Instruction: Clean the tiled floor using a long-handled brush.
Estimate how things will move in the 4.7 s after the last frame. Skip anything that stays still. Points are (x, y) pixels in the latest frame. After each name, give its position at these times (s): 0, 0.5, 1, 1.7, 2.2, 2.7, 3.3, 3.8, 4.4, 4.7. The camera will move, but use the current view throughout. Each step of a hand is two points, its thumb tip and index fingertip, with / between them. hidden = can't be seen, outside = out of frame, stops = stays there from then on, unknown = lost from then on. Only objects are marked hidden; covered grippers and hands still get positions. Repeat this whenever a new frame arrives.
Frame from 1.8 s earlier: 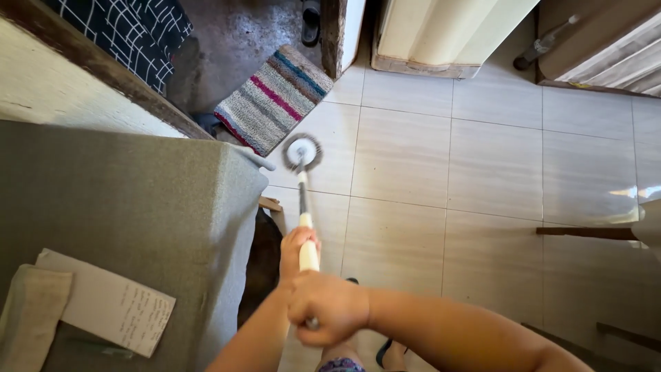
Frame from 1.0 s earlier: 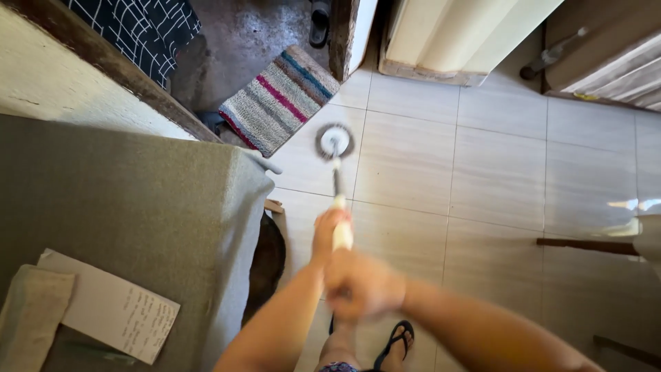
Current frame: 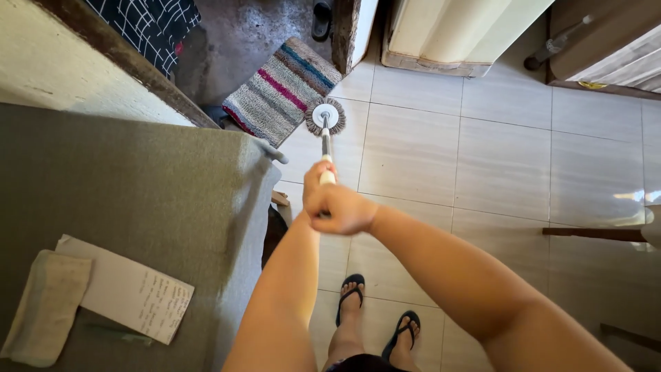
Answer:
long-handled round brush with cream grip: (326, 151) (326, 156) (371, 208) (483, 172) (423, 205) (437, 208) (404, 186) (365, 186) (364, 188) (359, 208)
left hand: (334, 174)/(333, 173) (331, 170)/(337, 177) (401, 245)/(403, 246) (386, 144)/(370, 147) (375, 170)/(380, 178) (397, 179)/(397, 184) (418, 236)/(422, 232) (380, 233)/(376, 229) (371, 233)/(370, 233) (371, 253)/(369, 251)
right hand: (316, 224)/(324, 225) (326, 231)/(330, 230) (415, 260)/(395, 276) (624, 328)/(573, 294) (619, 276)/(557, 265) (568, 284)/(529, 279) (422, 262)/(416, 239) (373, 250)/(368, 241) (357, 253)/(361, 240) (355, 283)/(361, 260)

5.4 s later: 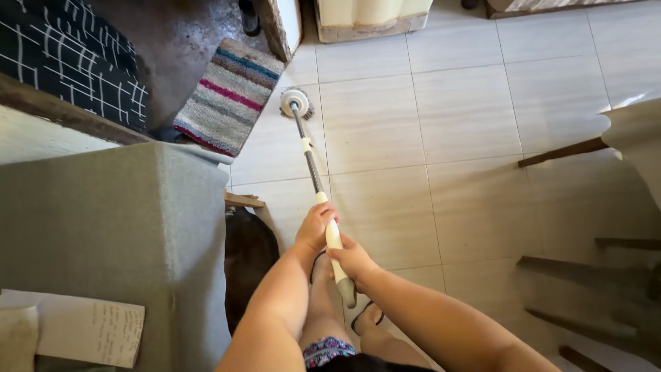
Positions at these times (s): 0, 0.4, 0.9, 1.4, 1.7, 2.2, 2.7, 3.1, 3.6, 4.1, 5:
long-handled round brush with cream grip: (317, 186) (314, 187) (327, 196) (460, 246) (543, 292) (539, 251) (520, 182) (487, 113) (473, 135) (429, 117) (355, 154)
left hand: (337, 224)/(337, 224) (328, 225)/(329, 226) (351, 241)/(349, 240) (477, 299)/(484, 301) (526, 329)/(536, 334) (534, 302)/(543, 295) (516, 235)/(521, 233) (469, 149)/(466, 154) (466, 175)/(460, 187) (427, 151)/(426, 156) (383, 200)/(372, 198)
right hand: (330, 251)/(332, 234) (317, 254)/(320, 238) (349, 273)/(347, 252) (520, 351)/(478, 346) outside outside (565, 272)/(570, 278) (465, 178)/(466, 175) (473, 226)/(480, 226) (434, 217)/(445, 218) (396, 249)/(415, 235)

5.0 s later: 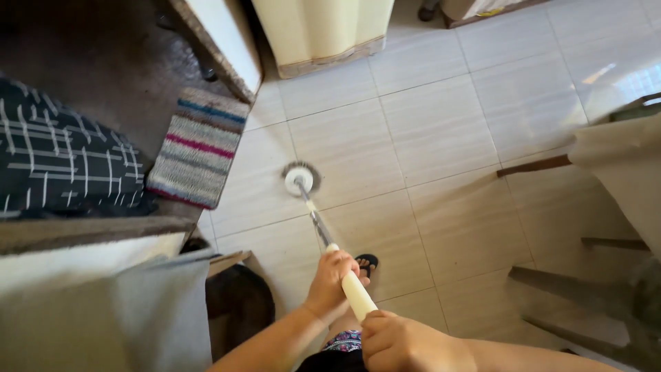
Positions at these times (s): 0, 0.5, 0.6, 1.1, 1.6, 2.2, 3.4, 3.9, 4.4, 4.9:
long-handled round brush with cream grip: (326, 239) (293, 251) (315, 294) (313, 328) outside outside (324, 330) (328, 368) (339, 334) (333, 307)
left hand: (364, 273)/(352, 273) (318, 247)/(320, 261) (354, 305)/(349, 308) (344, 318)/(341, 320) outside outside (367, 338)/(367, 341) outside (360, 340)/(362, 351) (350, 301)/(352, 309)
right hand: outside/(398, 362) (336, 358)/(345, 359) outside outside outside outside outside outside outside outside

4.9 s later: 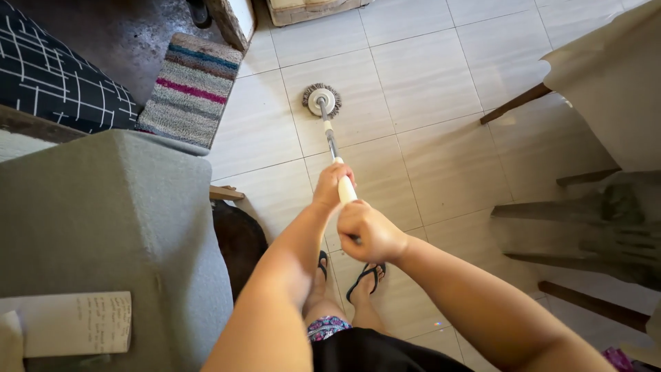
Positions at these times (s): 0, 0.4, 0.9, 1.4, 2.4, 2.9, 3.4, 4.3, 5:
long-handled round brush with cream grip: (336, 154) (344, 178) (387, 197) (405, 161) (412, 154) (382, 168) (338, 105) (333, 146) (291, 117)
left hand: (349, 173)/(351, 182) (355, 193)/(361, 209) (397, 215)/(399, 232) (413, 181)/(414, 198) (415, 174)/(417, 189) (409, 204)/(401, 208) (355, 137)/(360, 153) (363, 176)/(361, 187) (317, 147)/(321, 167)
right hand: (347, 236)/(356, 238) (357, 274)/(370, 273) (409, 316)/(419, 316) (425, 250)/(435, 255) (429, 242)/(439, 245) (436, 270)/(448, 271) (364, 185)/(368, 187) (369, 235)/(380, 236) (319, 205)/(329, 199)

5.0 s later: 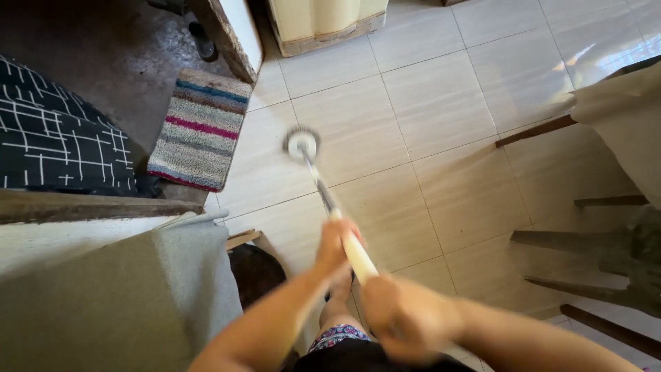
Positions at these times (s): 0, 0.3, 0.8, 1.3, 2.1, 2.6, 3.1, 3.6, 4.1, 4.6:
long-handled round brush with cream grip: (330, 205) (323, 209) (361, 219) (381, 225) (425, 254) (405, 253) (406, 264) (403, 259) (391, 247) (387, 260)
left hand: (354, 224)/(358, 243) (348, 227)/(352, 237) (384, 230)/(394, 246) (393, 236)/(394, 243) (465, 295)/(460, 294) (439, 281)/(431, 280) (436, 286)/(428, 286) (432, 281)/(429, 284) (418, 272)/(417, 273) (411, 284)/(411, 288)
right hand: (383, 334)/(396, 330) (378, 318)/(392, 314) (435, 332)/(452, 340) (424, 334)/(425, 336) (476, 347)/(462, 309) (445, 326)/(433, 297) (447, 338)/(436, 306) (443, 323)/(430, 302) (428, 305)/(417, 304) (419, 330)/(410, 307)

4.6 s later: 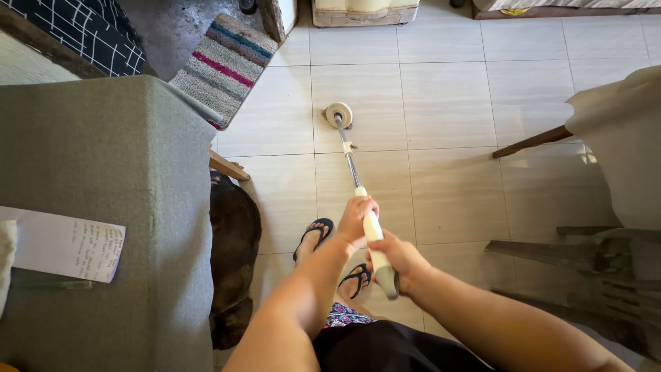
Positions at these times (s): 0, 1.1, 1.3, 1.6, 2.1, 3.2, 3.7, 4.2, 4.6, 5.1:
long-handled round brush with cream grip: (357, 182) (361, 113) (366, 108) (355, 145) (359, 111) (332, 118) (374, 110) (451, 110) (492, 181) (532, 166)
left hand: (374, 211)/(373, 214) (377, 146)/(378, 150) (393, 156)/(391, 153) (377, 187)/(374, 192) (370, 145)/(374, 161) (333, 150)/(336, 162) (380, 148)/(383, 160) (445, 150)/(440, 159) (521, 243)/(496, 245) (521, 210)/(516, 216)
right hand: (370, 240)/(368, 228) (374, 182)/(376, 176) (388, 174)/(393, 170) (363, 230)/(370, 229) (362, 199)/(367, 196) (318, 206)/(323, 202) (367, 189)/(378, 188) (430, 172)/(433, 172) (521, 298)/(535, 293) (539, 256)/(546, 255)

